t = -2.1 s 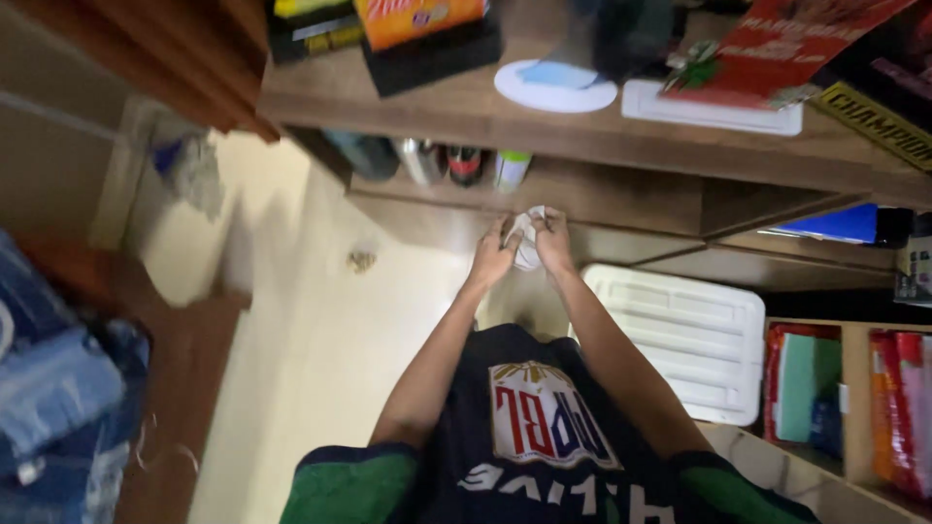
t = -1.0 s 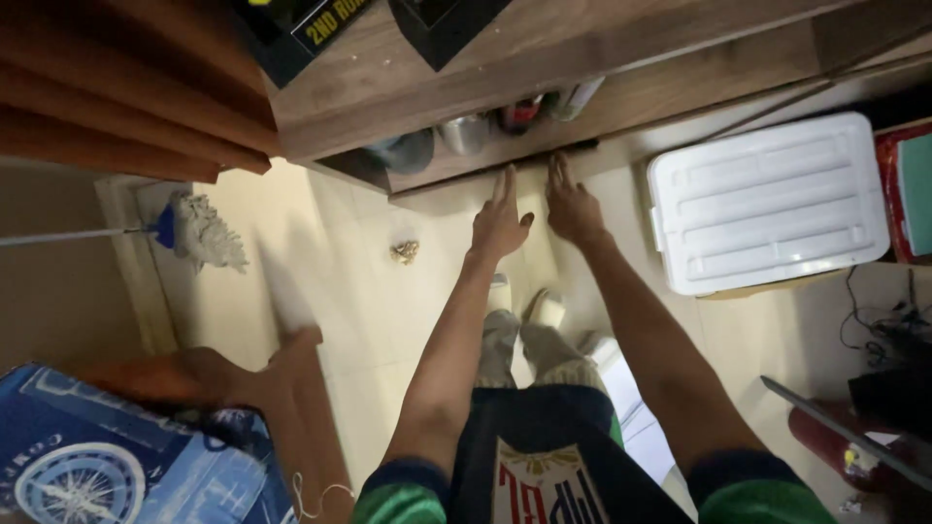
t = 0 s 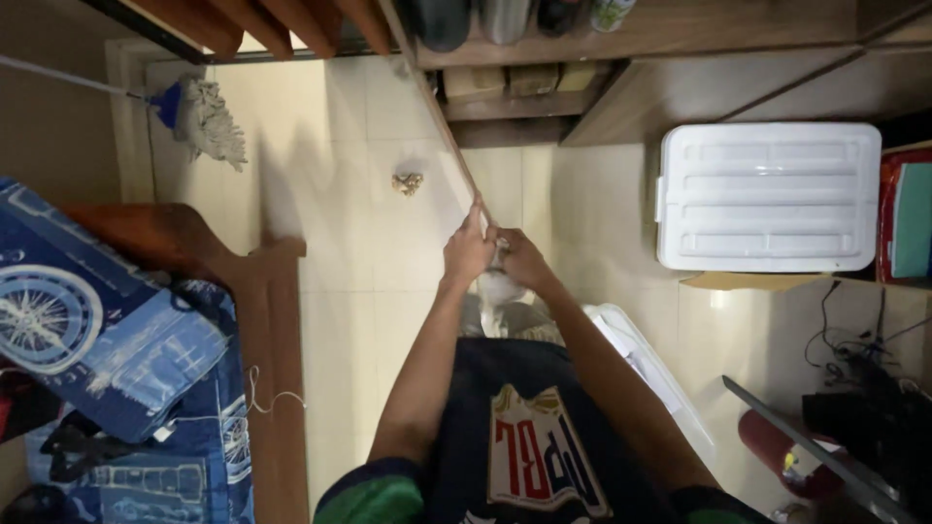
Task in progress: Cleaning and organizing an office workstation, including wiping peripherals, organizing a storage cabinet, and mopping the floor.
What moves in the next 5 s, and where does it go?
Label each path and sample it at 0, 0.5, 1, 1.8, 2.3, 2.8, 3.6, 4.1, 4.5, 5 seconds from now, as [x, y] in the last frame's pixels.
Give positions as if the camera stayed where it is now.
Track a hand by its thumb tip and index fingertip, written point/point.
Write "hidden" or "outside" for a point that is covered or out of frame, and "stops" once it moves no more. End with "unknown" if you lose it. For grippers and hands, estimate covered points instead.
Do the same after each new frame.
white wiping cloth: [498, 262] [484, 284] [509, 270] [610, 171] [542, 162] [512, 141] [523, 156] [533, 154] [553, 171] [571, 175]
wooden cabinet door: [449, 146] [447, 162] [451, 186] stops
cardboard box with white sticker: [473, 83] [473, 83] [473, 83] [473, 83] [473, 83] [494, 109] [494, 106] [501, 104] [511, 124] [555, 175]
left hand: [494, 224]/[477, 189] [466, 258]/[452, 225] [490, 258]/[474, 227] [608, 174]/[605, 144] [537, 163]/[532, 147] [503, 142]/[470, 126] [501, 146]/[470, 138] [495, 134]/[482, 136] [509, 151]/[491, 142] [541, 219]/[533, 187]
right hand: [503, 249]/[494, 229] [489, 277]/[494, 266] [519, 253]/[527, 247] [613, 168]/[623, 158] [546, 156]/[547, 143] [516, 136]/[522, 106] [526, 149]/[531, 118] [539, 149]/[540, 114] [557, 161]/[557, 138] [561, 198]/[563, 174]

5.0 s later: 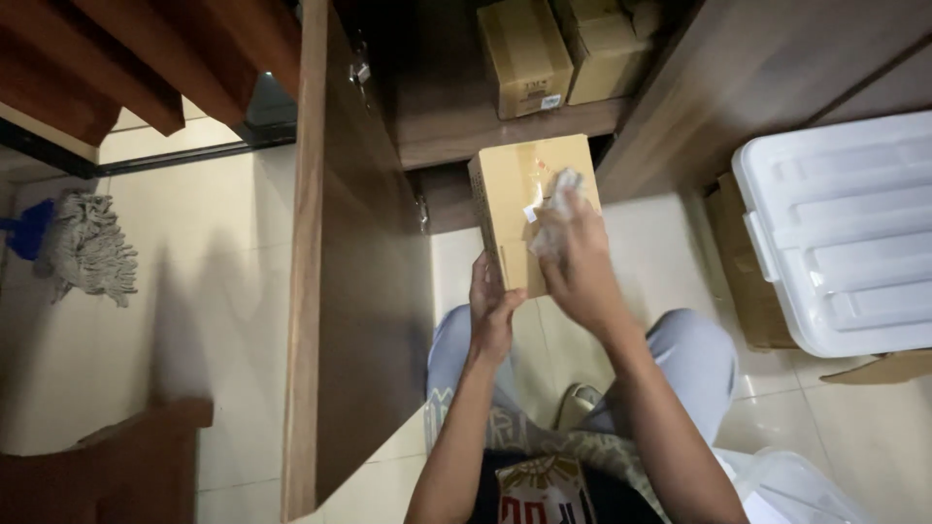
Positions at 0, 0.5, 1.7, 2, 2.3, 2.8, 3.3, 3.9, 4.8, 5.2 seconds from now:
white wiping cloth: [558, 211] [598, 218] [618, 246] [570, 239] [559, 222] [495, 266] [493, 266] [513, 244] [585, 240] [551, 334]
cardboard box with white sticker: [533, 211] [522, 219] [537, 227] [520, 225] [501, 234] [509, 244] [509, 235] [526, 233] [527, 239] [496, 241]
left hand: [518, 293]/[497, 243] [510, 302]/[487, 248] [502, 311]/[489, 240] [505, 308]/[484, 250] [496, 309]/[475, 259] [504, 317]/[474, 263] [500, 307]/[467, 260] [518, 309]/[482, 252] [483, 264]/[491, 246] [461, 273]/[475, 261]
right hand: [547, 254]/[546, 211] [602, 230]/[607, 201] [616, 267]/[601, 227] [542, 269]/[551, 227] [544, 255]/[547, 224] [506, 308]/[488, 271] [508, 299]/[484, 269] [529, 264]/[524, 232] [579, 231]/[600, 187] [547, 279]/[522, 273]

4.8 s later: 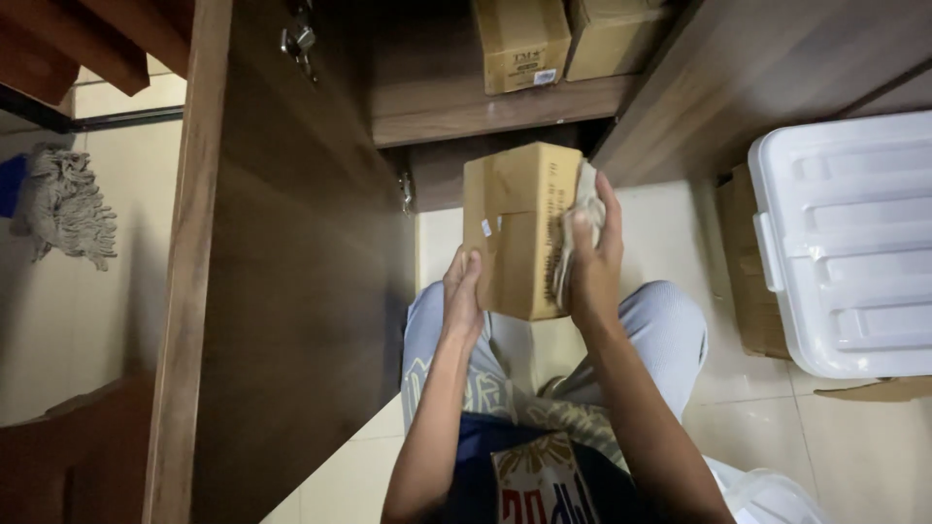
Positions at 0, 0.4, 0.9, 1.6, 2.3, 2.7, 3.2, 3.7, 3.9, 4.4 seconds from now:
white wiping cloth: [580, 230] [540, 329] [494, 302] [478, 209] [525, 153] [529, 149] [545, 185] [544, 222] stops
cardboard box with white sticker: [521, 229] [489, 232] [440, 205] [409, 136] [408, 93] stops
brown box of white chalk: [521, 44] [521, 44] [521, 44] [521, 44] [521, 44] [486, 14] [500, 44] [511, 67] [516, 67] [521, 82]
left hand: [476, 254]/[485, 238] [453, 262]/[468, 252] [405, 243]/[417, 238] [434, 209]/[371, 200] [464, 164]/[428, 135] [504, 136]/[470, 103] [519, 182]/[477, 155] [505, 186]/[475, 153] [507, 198]/[477, 155] [509, 201]/[470, 173]
right hand: [574, 219]/[596, 179] [538, 273]/[514, 267] [490, 250]/[475, 248] [483, 188]/[488, 172] [530, 130]/[561, 101] [531, 130]/[556, 99] [549, 166]/[565, 146] [551, 194]/[549, 182] [561, 192]/[554, 179] [557, 178]/[556, 179]

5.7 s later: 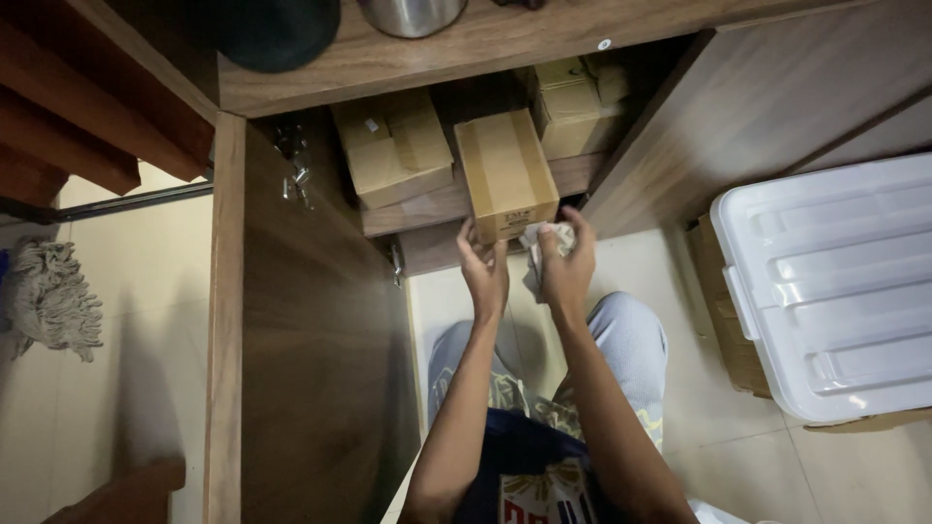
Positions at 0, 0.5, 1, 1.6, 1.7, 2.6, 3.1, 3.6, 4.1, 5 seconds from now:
white wiping cloth: [542, 252] [551, 225] [558, 241] [561, 248] [561, 248] [563, 243] [586, 246] [615, 270] [629, 264] [554, 203]
brown box of white chalk: [505, 175] [511, 172] [502, 196] [512, 197] [513, 198] [509, 194] [518, 202] [517, 240] [536, 257] [505, 277]
left hand: [502, 238]/[472, 219] [518, 250]/[488, 230] [461, 227]/[504, 208] [467, 231]/[501, 209] [467, 231]/[501, 209] [466, 235]/[494, 208] [480, 230]/[511, 209] [473, 264]/[504, 245] [507, 295]/[520, 266] [458, 295]/[487, 271]
right hand: [544, 229]/[565, 214] [498, 237]/[573, 168] [513, 242]/[566, 188] [515, 246]/[562, 196] [516, 245]/[563, 195] [510, 240]/[554, 191] [541, 237]/[573, 194] [600, 230]/[599, 218] [586, 250]/[608, 244] [560, 198]/[569, 174]

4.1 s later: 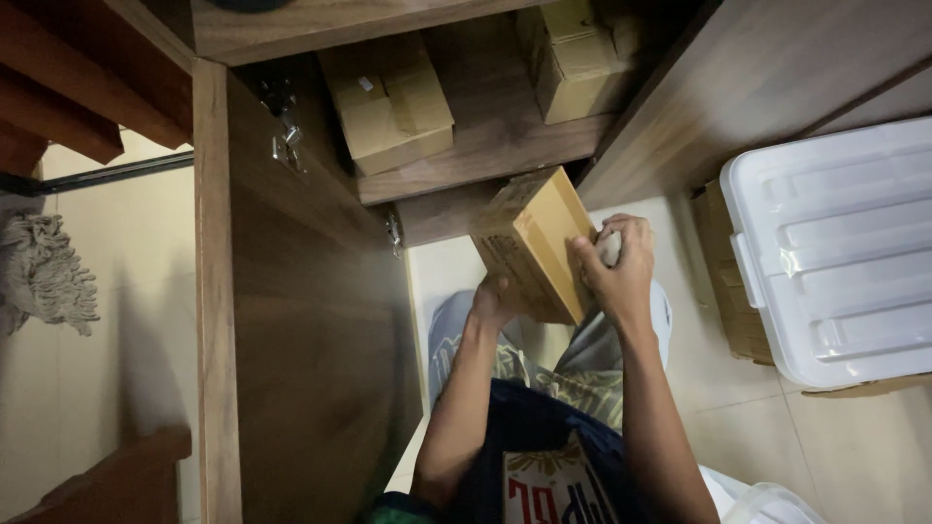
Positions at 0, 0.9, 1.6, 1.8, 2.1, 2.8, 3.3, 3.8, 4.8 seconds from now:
white wiping cloth: [609, 249] [550, 187] [480, 157] stops
brown box of white chalk: [536, 245] [507, 264] [484, 236] [495, 238] [505, 238] [517, 241] [512, 262] [524, 275] [527, 267]
left hand: [506, 281]/[523, 255] [458, 278]/[490, 257] [437, 264]/[489, 244] [444, 259]/[494, 242] [459, 268]/[506, 249] [461, 259]/[523, 241] [472, 261]/[538, 260] [470, 273]/[510, 266] [441, 282]/[498, 274]
right hand: [582, 240]/[606, 236] [567, 188]/[578, 164] [492, 306]/[531, 228] [504, 306]/[517, 233] [527, 307]/[517, 235] [532, 307]/[533, 223] [576, 205]/[559, 195] [554, 231]/[548, 219] [587, 248]/[565, 244]

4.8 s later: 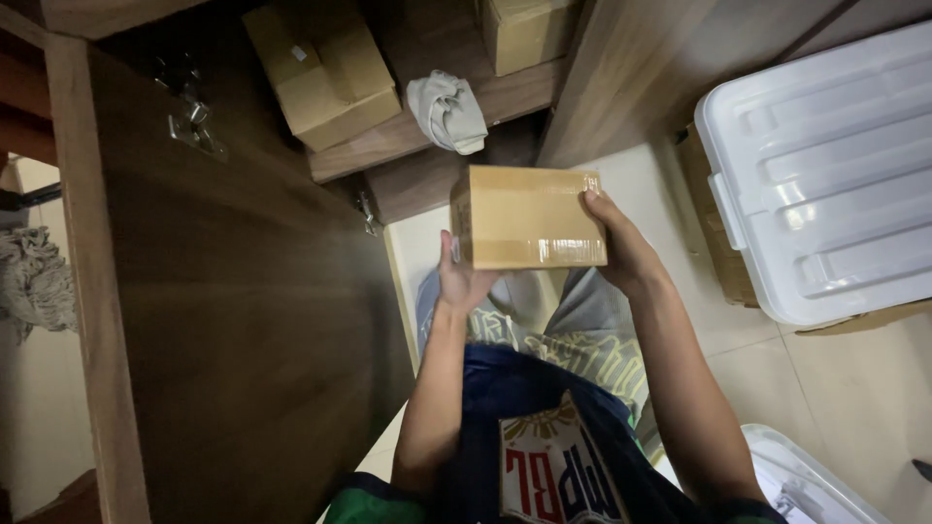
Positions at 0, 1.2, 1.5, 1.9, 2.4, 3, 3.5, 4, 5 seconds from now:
brown box of white chalk: [530, 217] [479, 173] [476, 175] [478, 192] [481, 190] [488, 195] [474, 225] [472, 222] [520, 208]
brown chalk box lid: hidden hidden hidden hidden hidden hidden [518, 158] [567, 149] hidden
left hand: [440, 241]/[501, 227] [418, 196]/[468, 171] [419, 199]/[475, 172] [425, 210]/[482, 186] [431, 212]/[477, 188] [445, 223]/[478, 203] [433, 228]/[468, 199] [424, 232]/[478, 191] [465, 234]/[502, 215]
right hand: [593, 192]/[570, 189] [518, 260]/[499, 186] [511, 256]/[463, 230] [524, 267]/[466, 222] [525, 256]/[472, 213] [483, 269]/[491, 183] [552, 225]/[566, 135] [622, 203]/[608, 146] [519, 282]/[537, 197]

